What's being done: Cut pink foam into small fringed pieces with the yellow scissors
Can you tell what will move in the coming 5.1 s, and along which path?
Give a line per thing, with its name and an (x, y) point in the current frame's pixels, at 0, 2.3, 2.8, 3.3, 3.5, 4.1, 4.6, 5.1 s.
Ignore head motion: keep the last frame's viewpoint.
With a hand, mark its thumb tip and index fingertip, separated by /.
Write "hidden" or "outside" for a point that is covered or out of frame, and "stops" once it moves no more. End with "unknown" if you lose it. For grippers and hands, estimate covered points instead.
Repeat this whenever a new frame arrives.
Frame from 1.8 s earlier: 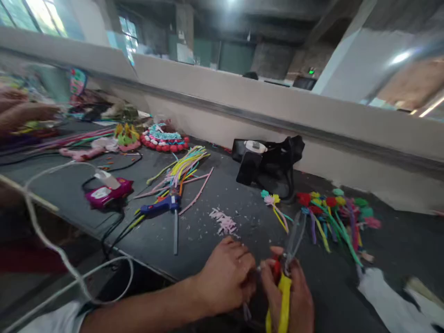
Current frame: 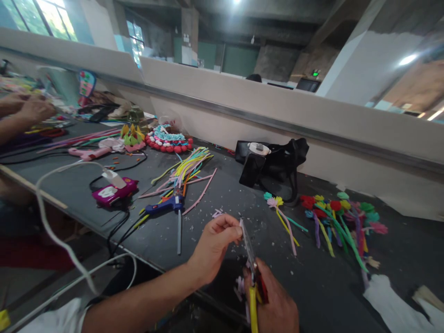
yellow-handled scissors: (253, 276) (287, 263) (281, 247) (280, 246) (279, 245) (287, 250) (280, 252) (267, 257)
small pink foam piece: hidden hidden hidden (257, 241) (261, 242) (264, 244) (265, 247) (257, 249)
left hand: (243, 231)/(240, 234) (246, 261)/(244, 260) (248, 257)/(248, 257) (251, 246)/(254, 247) (254, 247)/(256, 250) (271, 252)/(263, 248) (267, 253)/(260, 254) (252, 245)/(252, 256)
right hand: (250, 273)/(253, 261) (275, 255)/(273, 246) (267, 240)/(266, 231) unknown

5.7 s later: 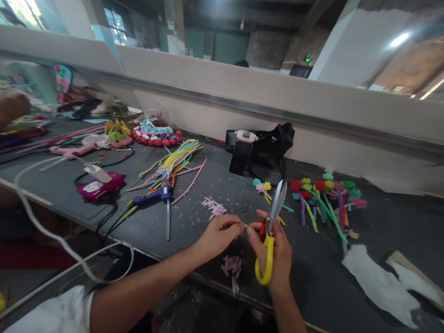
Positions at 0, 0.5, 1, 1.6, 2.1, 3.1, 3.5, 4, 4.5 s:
yellow-handled scissors: (269, 233) (265, 236) (249, 242) (247, 243) (246, 243) (247, 244) (247, 245) (255, 244) (263, 241)
small pink foam piece: (245, 226) (246, 231) (228, 199) (229, 201) (228, 202) (228, 201) (229, 203) (231, 207) (243, 236)
left hand: (241, 227)/(244, 237) (241, 233)/(246, 234) (230, 204)/(229, 204) (230, 206)/(230, 206) (230, 207)/(230, 205) (230, 207)/(228, 208) (231, 209)/(230, 209) (233, 213)/(232, 213) (240, 241)/(242, 243)
right hand: (252, 228)/(259, 213) (255, 230)/(255, 221) (245, 237)/(248, 224) (250, 242)/(248, 229) (247, 243)/(246, 230) (247, 245)/(246, 231) (246, 245)/(246, 232) (247, 238)/(249, 231) (249, 235)/(254, 221)

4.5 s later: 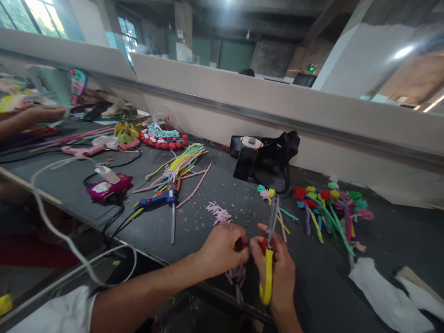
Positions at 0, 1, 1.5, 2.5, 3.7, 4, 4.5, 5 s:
yellow-handled scissors: (269, 249) (259, 249) (250, 250) (276, 251) (249, 253) (249, 253) (248, 252) (248, 256)
small pink foam piece: (249, 243) (238, 212) (233, 209) (252, 246) (236, 209) stops
left hand: (246, 248)/(248, 250) (240, 221)/(237, 221) (236, 216)/(232, 218) (250, 253)/(251, 253) (236, 216)/(236, 217) stops
right hand: (255, 242)/(260, 228) (254, 244)/(259, 231) (256, 254)/(252, 235) (257, 241)/(264, 228) (246, 250)/(249, 237) (248, 251)/(250, 238) (251, 253)/(251, 237) (245, 253)/(248, 240)

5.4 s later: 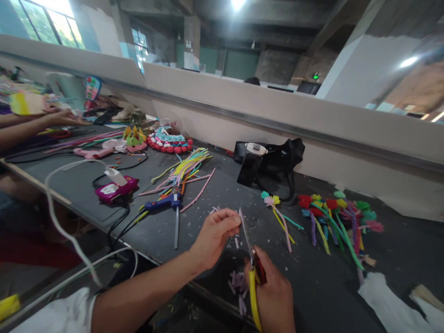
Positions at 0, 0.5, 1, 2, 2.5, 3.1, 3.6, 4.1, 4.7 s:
yellow-handled scissors: (253, 265) (252, 265) (267, 266) (275, 261) (251, 259) (252, 259) (252, 260) (253, 260) (281, 258)
small pink foam piece: (241, 214) (241, 215) (249, 228) (250, 228) (238, 213) (239, 214) (238, 214) (238, 215) (255, 244)
left hand: (242, 220)/(241, 223) (242, 221)/(242, 225) (249, 234)/(246, 237) (250, 235)/(248, 239) (238, 219)/(236, 219) (240, 220)/(238, 221) (239, 218)/(238, 221) (239, 220)/(238, 222) (249, 247)/(254, 254)
right hand: (252, 262)/(253, 249) (248, 262)/(250, 249) (255, 255)/(258, 247) (262, 250)/(269, 238) (248, 257)/(254, 242) (250, 259)/(253, 246) (250, 258)/(254, 246) (253, 260)/(255, 246) (261, 246)/(269, 235)

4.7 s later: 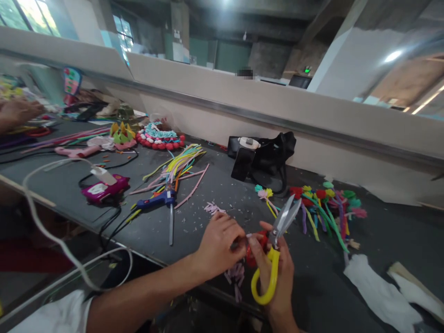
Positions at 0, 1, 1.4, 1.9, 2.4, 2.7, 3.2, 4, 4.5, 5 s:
yellow-handled scissors: (273, 248) (248, 252) (245, 252) (243, 253) (244, 257) (257, 252) (271, 249) (272, 249) (271, 246) (268, 243)
small pink foam piece: (248, 236) (233, 209) (231, 208) (232, 207) (232, 209) (231, 208) hidden hidden hidden hidden
small pink foam piece: (231, 236) (231, 236) (231, 236) (231, 236) (231, 236) (231, 236) (231, 236) (233, 237) (248, 238) (248, 237)
left hand: (242, 239)/(248, 246) (234, 215)/(232, 217) (233, 214)/(231, 216) (233, 215)/(231, 217) (234, 215)/(231, 217) (231, 212)/(231, 216) (221, 213)/(222, 215) (232, 238)/(232, 237) (243, 239)/(244, 240) (243, 239)/(246, 241)
right hand: (254, 238)/(262, 226) (243, 247)/(249, 234) (241, 249)/(245, 237) (242, 250)/(244, 239) (241, 250)/(243, 241) (249, 243)/(250, 239) (258, 242)/(258, 235) (260, 243)/(260, 234) (257, 239)/(262, 228) (253, 235)/(258, 224)

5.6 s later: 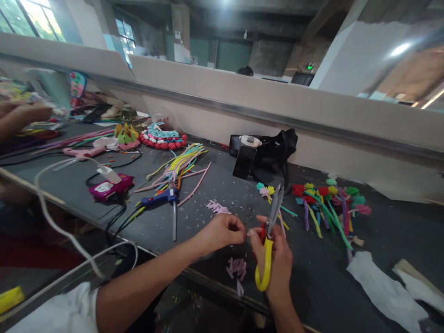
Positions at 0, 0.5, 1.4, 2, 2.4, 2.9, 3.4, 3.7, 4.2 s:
yellow-handled scissors: (268, 237) (248, 244) (248, 248) (247, 249) (247, 251) (246, 251) (249, 252) (267, 245) (270, 242)
small pink foam piece: (247, 232) (233, 202) (234, 203) (234, 203) (233, 203) (233, 204) (232, 203) (245, 228) (251, 238)
left hand: (245, 236)/(245, 238) (234, 207)/(233, 212) (236, 207)/(234, 211) (235, 208)/(234, 212) (234, 208)/(233, 211) (234, 209)/(233, 211) (234, 210)/(233, 211) (244, 232)/(244, 234) (248, 247)/(246, 245)
right hand: (255, 230)/(259, 220) (245, 241)/(249, 229) (247, 245)/(247, 234) (246, 245)/(246, 234) (245, 247)/(243, 237) (243, 247)/(242, 238) (243, 245)/(241, 242) (253, 236)/(256, 226) (256, 236)/(262, 226)

